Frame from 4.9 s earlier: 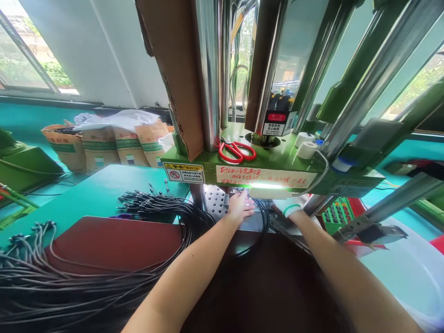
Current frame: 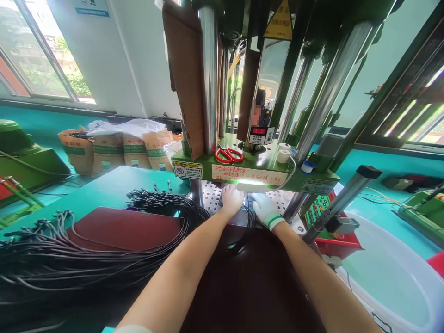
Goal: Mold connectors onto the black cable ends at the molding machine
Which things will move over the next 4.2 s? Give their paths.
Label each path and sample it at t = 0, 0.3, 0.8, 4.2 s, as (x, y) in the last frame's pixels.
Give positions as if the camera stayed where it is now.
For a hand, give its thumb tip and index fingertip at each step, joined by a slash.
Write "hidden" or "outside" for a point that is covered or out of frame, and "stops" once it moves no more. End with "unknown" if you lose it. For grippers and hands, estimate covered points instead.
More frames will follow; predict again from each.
left hand: (241, 190)/(241, 190) (247, 196)/(245, 194) (247, 196)/(245, 190) (158, 315)/(152, 305)

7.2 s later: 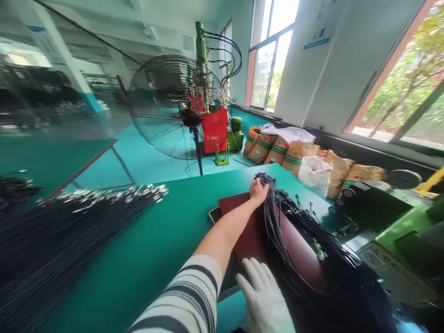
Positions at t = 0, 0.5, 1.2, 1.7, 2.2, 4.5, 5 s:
bundle of black cables with molded ends: (279, 242) (296, 286) stops
bundle of black cables with metal tips: (62, 240) (62, 240) (39, 250) (40, 242) (86, 248) (259, 296) (255, 286)
left hand: (267, 185)/(260, 181) (87, 304)/(98, 272) outside unknown

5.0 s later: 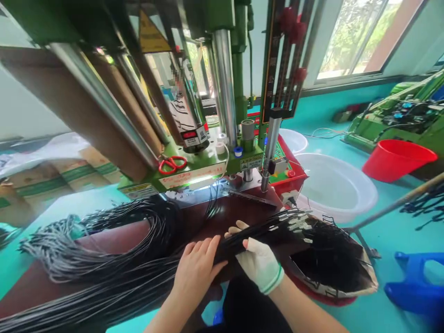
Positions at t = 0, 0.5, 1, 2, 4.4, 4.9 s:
bundle of black cables with metal tips: (173, 270) (219, 246) (228, 238) (222, 247) (130, 283) (169, 265)
left hand: (223, 256)/(221, 237) (222, 263)/(216, 239) (260, 237)/(260, 233) (256, 237)/(253, 220) unknown
right hand: (247, 239)/(245, 221) (284, 226)/(276, 205) (278, 225)/(276, 206) (301, 190)/(295, 183) (267, 217)/(267, 217) (279, 222)/(281, 223)

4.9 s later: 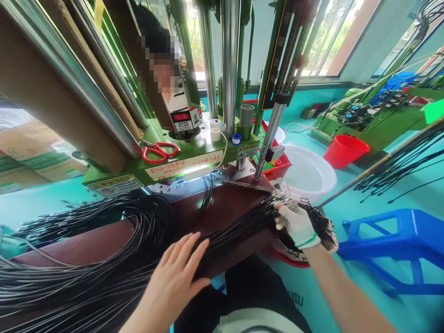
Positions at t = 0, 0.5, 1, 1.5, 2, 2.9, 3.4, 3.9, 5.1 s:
bundle of black cables with metal tips: (173, 264) (202, 249) (211, 236) (220, 228) (224, 227) (226, 222) (220, 224) (226, 226) (218, 233)
left hand: (203, 273)/(207, 242) (235, 239)/(231, 220) (239, 210)/(233, 220) (241, 208)/(235, 219) (248, 214)/(241, 219) (246, 215)/(246, 219) (240, 206)/(239, 211) (244, 209)/(246, 216) (253, 232)/(246, 209)
right hand: (279, 206)/(279, 207) (299, 192)/(304, 183) (286, 231)/(279, 219) (273, 198)/(265, 195) (273, 194)/(272, 199) (263, 195)/(262, 203) (279, 197)/(273, 205) (272, 197)/(266, 196) (297, 200)/(294, 192)

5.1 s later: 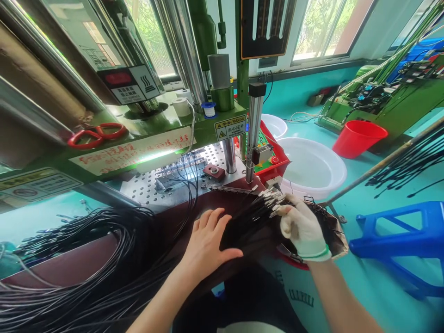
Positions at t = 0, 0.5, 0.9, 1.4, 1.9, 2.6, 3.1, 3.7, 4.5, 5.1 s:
bundle of black cables with metal tips: (194, 252) (194, 251) (193, 246) (194, 250) (191, 249) (194, 249) (198, 249) (193, 258) (168, 281) (104, 318)
left hand: (238, 246)/(231, 219) (227, 228)/(225, 225) (221, 222)/(217, 226) (226, 229)/(223, 230) (225, 226)/(222, 229) (225, 226)/(219, 231) (225, 225)/(221, 230) (240, 253)/(242, 225) (221, 255)/(226, 241) (158, 297)/(156, 281)
right hand: (288, 208)/(287, 196) (260, 241)/(253, 237) (262, 222)/(253, 218) (248, 207)/(247, 214) (269, 200)/(265, 204) (247, 222)/(246, 224) (245, 221)/(246, 223) (268, 222)/(270, 228) (251, 223)/(244, 219) (244, 228)/(245, 229)

